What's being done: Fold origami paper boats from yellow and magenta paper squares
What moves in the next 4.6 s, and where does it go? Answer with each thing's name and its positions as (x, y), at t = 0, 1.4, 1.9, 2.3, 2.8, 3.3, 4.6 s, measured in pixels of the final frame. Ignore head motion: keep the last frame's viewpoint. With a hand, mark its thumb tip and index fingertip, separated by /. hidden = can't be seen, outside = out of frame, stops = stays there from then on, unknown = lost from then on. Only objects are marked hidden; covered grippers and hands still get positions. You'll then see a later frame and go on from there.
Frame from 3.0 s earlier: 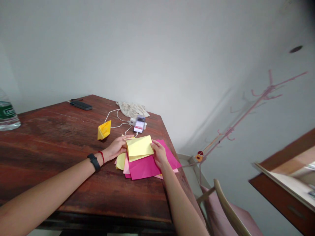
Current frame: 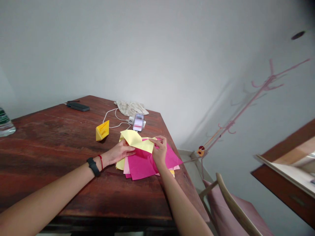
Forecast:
pale yellow folded origami paper: (137, 141) (135, 136) (134, 137) (137, 135) (139, 138) (147, 137) (141, 139)
left hand: (136, 150)/(138, 139) (134, 146)/(132, 138) (131, 144)/(131, 141) (137, 147)/(139, 148) (138, 151)/(140, 156) (138, 155)/(139, 151) (137, 148)/(132, 137)
right hand: (152, 143)/(149, 140) (139, 151)/(139, 148) (139, 152)/(139, 150) (145, 143)/(152, 135) (148, 141)/(148, 134) (152, 138)/(152, 134) (139, 150)/(140, 141)

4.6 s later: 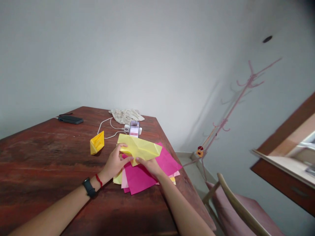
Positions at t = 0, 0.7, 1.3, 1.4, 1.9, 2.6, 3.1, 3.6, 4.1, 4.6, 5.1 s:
left hand: (133, 158)/(128, 147) (134, 159)/(133, 152) (134, 159)/(134, 151) (134, 159)/(135, 151) (134, 160)/(135, 152) (134, 159)/(133, 150) (134, 157)/(133, 150) (131, 158)/(131, 153) (130, 159)/(130, 154) (131, 160)/(131, 154) (130, 154)/(128, 148)
right hand: (136, 160)/(137, 150) (133, 163)/(134, 151) (133, 163)/(134, 151) (133, 163)/(133, 151) (132, 165)/(132, 152) (134, 161)/(134, 150) (139, 155)/(139, 147) (142, 152)/(143, 149) (141, 152)/(143, 150) (142, 152)/(144, 149) (142, 152)/(143, 147)

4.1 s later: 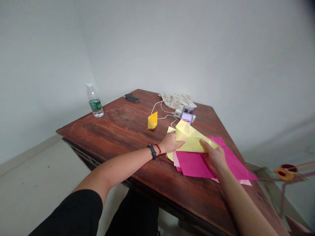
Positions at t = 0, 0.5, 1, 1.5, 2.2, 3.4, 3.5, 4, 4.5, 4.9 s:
pale yellow folded origami paper: (192, 139) (192, 139) (187, 134) (186, 135) (185, 135) (187, 135) (187, 134) (185, 137) stops
left hand: (183, 143)/(183, 139) (184, 144)/(184, 139) (186, 138)/(183, 132) (185, 139)/(181, 133) (185, 139)/(181, 133) (185, 138)/(181, 132) (184, 137)/(179, 130) (184, 139)/(178, 130) (183, 140)/(179, 131) (184, 141)/(181, 131)

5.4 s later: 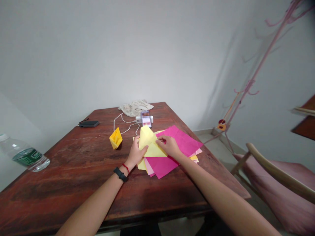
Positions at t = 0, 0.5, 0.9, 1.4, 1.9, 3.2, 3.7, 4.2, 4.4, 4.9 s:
left hand: (149, 146)/(143, 137) (148, 147)/(141, 135) (147, 147)/(147, 140) (147, 147)/(149, 145) (150, 149)/(152, 148) (148, 144)/(146, 143) (148, 145)/(142, 145) (152, 146)/(143, 134) (152, 147)/(146, 135) (149, 145)/(147, 138)
right hand: (157, 141)/(157, 142) (156, 143)/(157, 145) (156, 145)/(157, 147) (154, 148)/(156, 147) (158, 147)/(161, 148) (151, 151)/(151, 151) (155, 142)/(156, 136) (152, 146)/(148, 141) (153, 145)/(149, 138) (156, 140)/(155, 143)

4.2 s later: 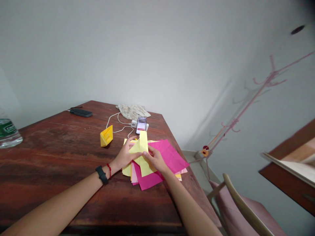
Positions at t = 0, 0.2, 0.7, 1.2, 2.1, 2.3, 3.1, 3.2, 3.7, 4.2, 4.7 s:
pale yellow folded origami paper: (143, 153) (144, 153) (143, 152) (144, 154) (146, 149) (144, 150) (137, 140) (137, 139) (133, 140) (136, 143) (137, 143)
left hand: (143, 153)/(137, 139) (143, 154)/(139, 140) (142, 151)/(140, 144) (144, 155)/(140, 147) (144, 152)/(143, 155) (139, 144)/(139, 150) (125, 134)/(127, 139) (133, 139)/(132, 144) (138, 146)/(137, 151) (143, 154)/(142, 156) (144, 157)/(143, 151)
right hand: (144, 153)/(140, 146) (145, 152)/(142, 144) (148, 148)/(146, 151) (143, 153)/(137, 150) (146, 150)/(150, 140) (145, 152)/(149, 141) (148, 147)/(150, 151) (148, 147)/(150, 151) (150, 146)/(152, 147) (140, 156)/(141, 149) (143, 154)/(140, 148)

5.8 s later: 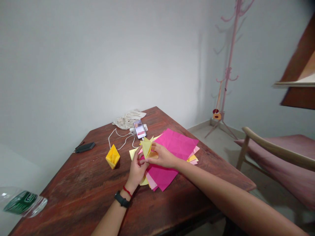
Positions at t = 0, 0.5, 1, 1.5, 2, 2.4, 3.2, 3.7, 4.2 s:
pale yellow folded origami paper: (147, 149) (144, 150) (141, 150) (150, 155) (149, 152) (148, 152) (148, 154) (150, 155) (150, 150)
left hand: (150, 160)/(142, 145) (149, 159)/(142, 147) (150, 159)/(145, 149) (145, 161)/(143, 147) (145, 157)/(141, 147) (151, 162)/(150, 154) (147, 158)/(148, 153) (147, 159)/(149, 152) (146, 159)/(149, 151)
right hand: (146, 161)/(143, 152) (147, 159)/(144, 152) (147, 158)/(143, 150) (152, 150)/(149, 144) (152, 148)/(151, 143) (152, 152)/(150, 144) (148, 155)/(147, 152) (149, 155)/(149, 153) unknown

